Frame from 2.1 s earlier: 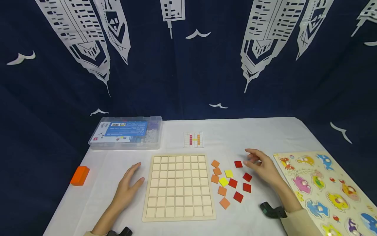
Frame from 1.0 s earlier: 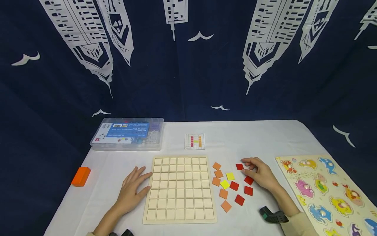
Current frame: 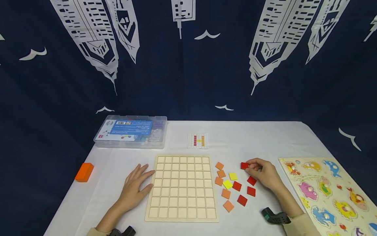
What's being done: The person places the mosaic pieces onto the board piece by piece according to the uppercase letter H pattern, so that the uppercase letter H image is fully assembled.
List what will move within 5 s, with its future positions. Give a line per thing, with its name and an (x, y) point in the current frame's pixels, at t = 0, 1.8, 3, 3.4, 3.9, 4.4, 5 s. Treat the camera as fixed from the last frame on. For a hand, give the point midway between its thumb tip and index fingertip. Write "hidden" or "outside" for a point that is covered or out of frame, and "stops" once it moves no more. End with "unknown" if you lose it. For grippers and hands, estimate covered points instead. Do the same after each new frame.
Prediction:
red square mosaic tile: (244, 166) (176, 165) stops
right hand: (251, 167) (182, 166) (219, 163) (250, 168) (259, 176) (257, 180) (257, 181)

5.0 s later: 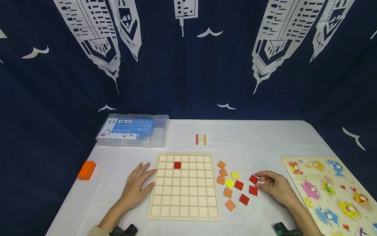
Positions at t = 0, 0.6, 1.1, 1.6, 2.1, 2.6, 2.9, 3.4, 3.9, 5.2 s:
red square mosaic tile: (254, 179) (254, 178) (255, 176) (249, 171) (222, 162) (188, 166) (179, 170) (177, 172) stops
right hand: (259, 180) (260, 180) (261, 178) (256, 172) (230, 164) (196, 167) (186, 171) (184, 172) (184, 172) (259, 181)

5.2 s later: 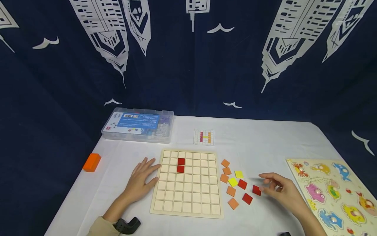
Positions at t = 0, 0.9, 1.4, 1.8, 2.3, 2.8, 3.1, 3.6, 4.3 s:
red square mosaic tile: (257, 190) (257, 190) (256, 189) (258, 187) (248, 176) (215, 165) (193, 169) (180, 175) (180, 177)
right hand: (263, 182) (260, 189) (261, 190) (262, 189) (253, 179) (220, 168) (199, 171) (186, 176) (186, 178)

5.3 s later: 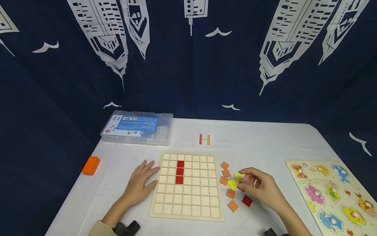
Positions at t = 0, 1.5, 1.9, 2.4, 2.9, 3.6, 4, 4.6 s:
red square mosaic tile: (247, 201) (247, 201) (247, 201) (247, 199) (247, 189) (210, 176) (186, 183) (180, 187)
right hand: (242, 180) (251, 202) (251, 202) (253, 201) (253, 191) (216, 179) (193, 185) (186, 188)

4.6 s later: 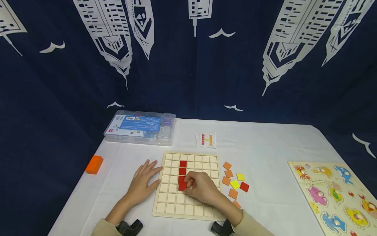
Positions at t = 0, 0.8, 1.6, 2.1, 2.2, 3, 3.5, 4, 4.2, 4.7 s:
red square mosaic tile: (244, 187) (244, 187) (244, 187) (244, 187) (244, 187) (244, 187) (244, 186) (245, 185) (246, 185) (239, 178)
right hand: (189, 188) (188, 190) (223, 182) (248, 183) (249, 183) (249, 186) (250, 187) (251, 187) (251, 187) (244, 181)

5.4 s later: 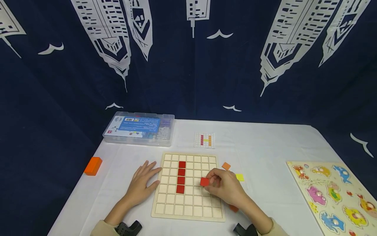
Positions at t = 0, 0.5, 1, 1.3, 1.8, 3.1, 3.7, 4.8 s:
red square mosaic tile: (204, 182) (182, 195) (180, 198) stops
right hand: (211, 185) (189, 198) (186, 200) (185, 200) (194, 189) (245, 174) stops

